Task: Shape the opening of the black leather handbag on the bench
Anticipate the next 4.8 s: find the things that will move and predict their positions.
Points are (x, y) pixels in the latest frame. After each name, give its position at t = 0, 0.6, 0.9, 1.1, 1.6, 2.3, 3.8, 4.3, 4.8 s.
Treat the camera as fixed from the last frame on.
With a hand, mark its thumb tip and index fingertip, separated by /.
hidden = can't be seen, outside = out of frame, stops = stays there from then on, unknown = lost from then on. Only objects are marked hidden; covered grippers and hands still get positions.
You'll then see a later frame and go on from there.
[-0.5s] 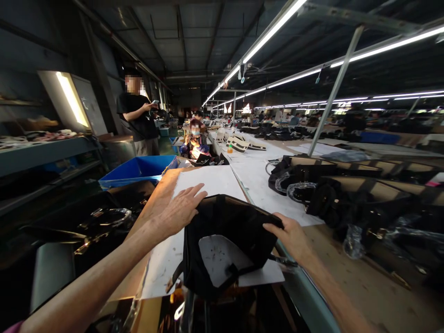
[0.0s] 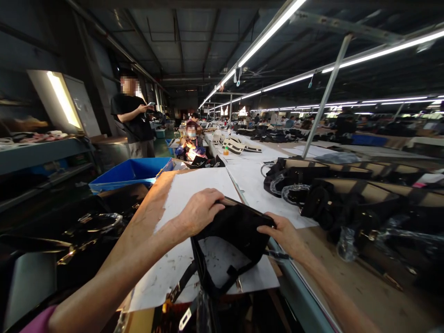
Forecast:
black leather handbag: (229, 244) (223, 246) (223, 246) (224, 246) (222, 245) (222, 247) (220, 246) (221, 247) (220, 249)
left hand: (222, 204)/(225, 202) (218, 207)/(217, 211) (219, 204)/(218, 207) (218, 202)/(219, 205) (218, 200)/(219, 202) (218, 201)/(220, 203) (214, 202)/(217, 202) (215, 201)/(216, 205) (214, 199)/(215, 200)
right hand: (261, 227)/(265, 229) (261, 222)/(265, 227) (260, 222)/(267, 229) (259, 221)/(262, 224) (261, 217)/(260, 210) (259, 210)/(259, 211) (233, 201)/(234, 204) (225, 201)/(229, 206) (216, 203)/(218, 201)

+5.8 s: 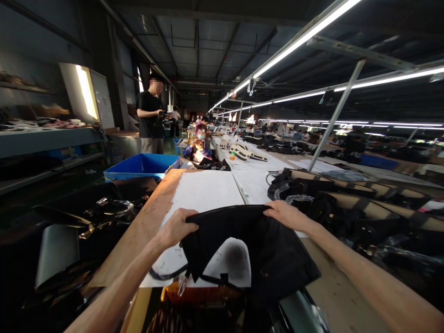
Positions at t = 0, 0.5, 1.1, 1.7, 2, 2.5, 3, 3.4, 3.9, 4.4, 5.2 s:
black leather handbag: (246, 252) (242, 243) (237, 237) (240, 241) (240, 240) (241, 240) (241, 239) (242, 239) (241, 242) stops
left hand: (198, 228)/(203, 227) (203, 221)/(207, 218) (206, 219)/(206, 221) (198, 216)/(202, 213) (202, 216)/(205, 214) (203, 216)/(204, 217) (202, 214)/(204, 210) (204, 212)/(204, 210) (203, 210)/(205, 211) (217, 204)/(216, 205) (226, 195)/(226, 198)
right hand: (266, 213)/(270, 219) (258, 213)/(255, 198) (234, 195)/(230, 193) (240, 204)/(234, 199) (238, 202)/(234, 199) (235, 200)/(234, 203) (237, 201)/(240, 206) (235, 197)/(238, 201) stops

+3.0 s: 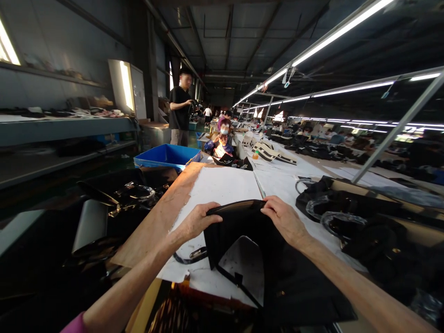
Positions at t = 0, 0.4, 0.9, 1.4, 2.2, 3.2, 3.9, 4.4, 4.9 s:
black leather handbag: (267, 259) (268, 258) (266, 261) (265, 259) (262, 260) (282, 266) (277, 277) (276, 274) (276, 273)
left hand: (222, 218)/(223, 213) (223, 216)/(223, 212) (223, 213)/(224, 215) (239, 208)/(237, 209) (250, 199)/(249, 202) (252, 208)/(257, 210) (256, 217)/(256, 220) (255, 215)/(262, 215) (257, 216)/(263, 216)
right hand: (264, 209)/(267, 216) (262, 203)/(265, 209) (261, 203)/(264, 207) (260, 201)/(264, 207) (260, 200)/(263, 205) (300, 224)/(299, 227) (287, 227)/(279, 216) (277, 222)/(273, 221) (279, 220)/(275, 221)

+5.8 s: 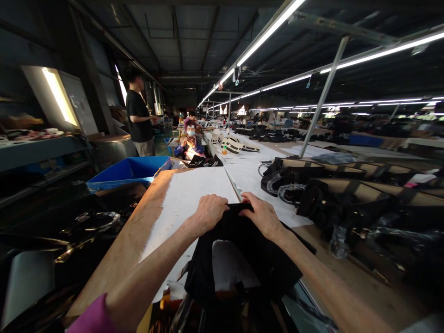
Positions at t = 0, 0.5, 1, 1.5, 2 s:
left hand: (227, 208)/(223, 210) (226, 207)/(223, 209) (238, 211)/(232, 206) (233, 205)/(230, 209) (221, 207)/(219, 210)
right hand: (242, 210)/(240, 196) (239, 207)/(237, 205) (241, 205)/(238, 205) (239, 205)/(236, 208) (233, 207)/(232, 206)

